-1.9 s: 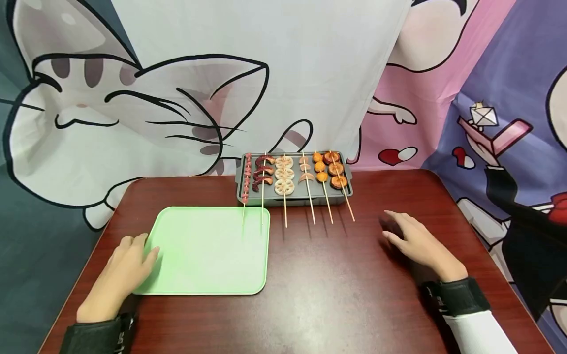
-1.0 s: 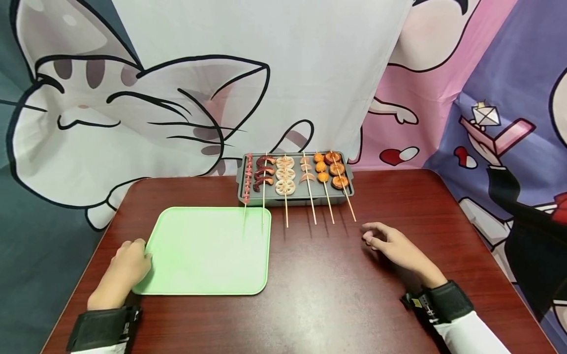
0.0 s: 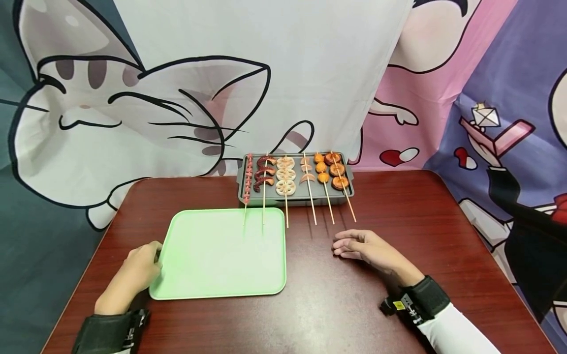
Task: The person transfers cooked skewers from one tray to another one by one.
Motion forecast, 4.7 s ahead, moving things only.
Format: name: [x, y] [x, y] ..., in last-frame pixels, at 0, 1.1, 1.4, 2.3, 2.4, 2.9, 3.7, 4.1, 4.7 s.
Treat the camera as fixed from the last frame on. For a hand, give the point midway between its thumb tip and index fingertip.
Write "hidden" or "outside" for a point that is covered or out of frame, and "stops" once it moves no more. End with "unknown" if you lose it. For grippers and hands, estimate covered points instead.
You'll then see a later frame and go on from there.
light green plastic tray: [223, 253] [242, 254] [246, 255] [263, 256] [266, 256] [276, 256] [294, 253] stops
left hand: [154, 254] [173, 258] [177, 259] [196, 262] [198, 262] [208, 264] [225, 262] [227, 261] [228, 258]
right hand: [332, 240] [300, 250] [301, 251] [317, 252] [319, 253] [330, 253] [347, 251] stops

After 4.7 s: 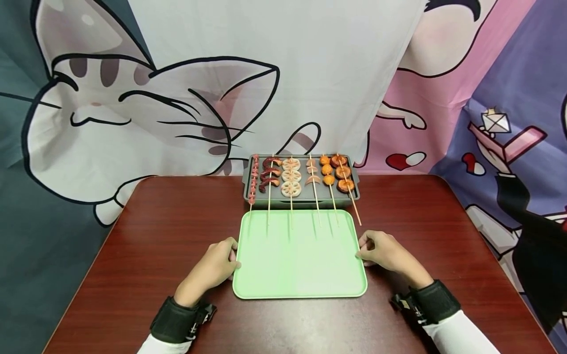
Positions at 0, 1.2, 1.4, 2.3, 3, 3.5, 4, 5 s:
brown mushroom skewer: [346, 185] [346, 185] [345, 185] [347, 185] [353, 191] [349, 199] [351, 212] [355, 240]
right hand: [351, 253] [348, 212] [347, 212] [347, 212] [352, 224] [348, 237] [347, 253] [355, 283]

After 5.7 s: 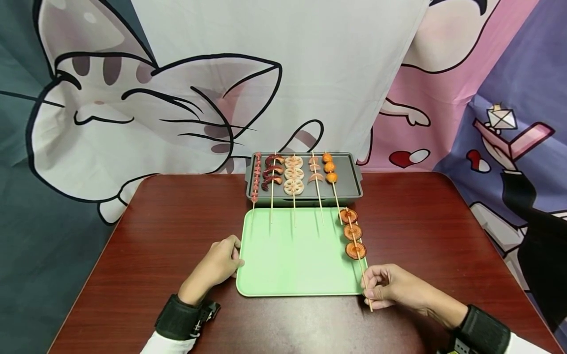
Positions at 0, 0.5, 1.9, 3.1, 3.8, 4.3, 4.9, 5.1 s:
right hand: [358, 294] [355, 296] [360, 269] [336, 212] [331, 210] [330, 211] [333, 215] [334, 218]

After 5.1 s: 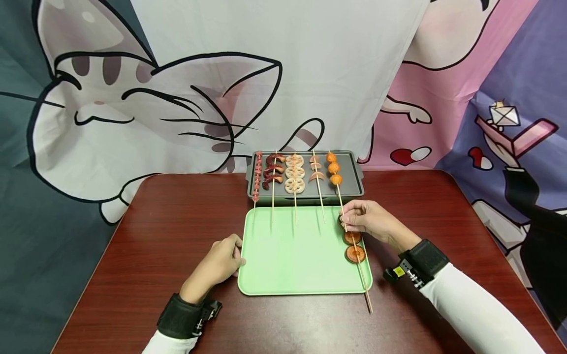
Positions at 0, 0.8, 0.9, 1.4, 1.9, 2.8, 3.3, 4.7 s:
orange meatball skewer: [336, 180] [342, 191] [341, 193] [345, 204] [347, 217] [344, 235] [344, 243] [339, 246]
right hand: [335, 217] [339, 237] [340, 240] [344, 253] [347, 265] [351, 287] [350, 295] [345, 298]

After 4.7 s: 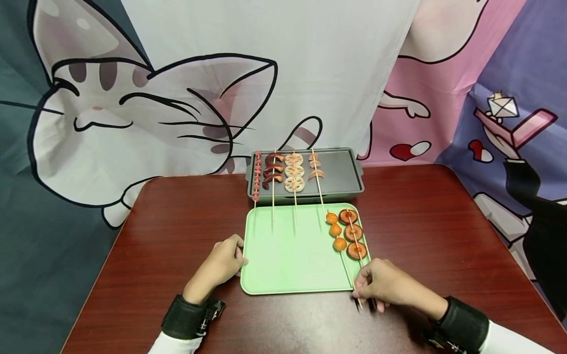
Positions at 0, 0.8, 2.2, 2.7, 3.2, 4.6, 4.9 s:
right hand: [347, 296] [347, 289] [327, 210] [320, 208] [314, 208] [320, 216] [323, 224]

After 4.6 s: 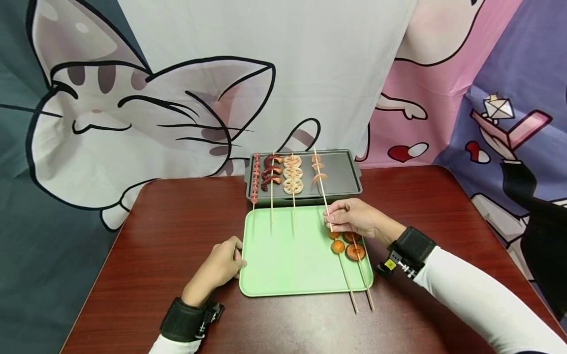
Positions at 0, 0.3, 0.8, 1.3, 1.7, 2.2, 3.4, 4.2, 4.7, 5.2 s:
pink shrimp skewer: [320, 177] [322, 183] [325, 195] [327, 206] [328, 214] [328, 233] [323, 243] stops
right hand: [319, 218] [322, 225] [326, 240] [330, 255] [334, 267] [333, 290] [328, 291] [328, 293] [332, 281] [341, 248]

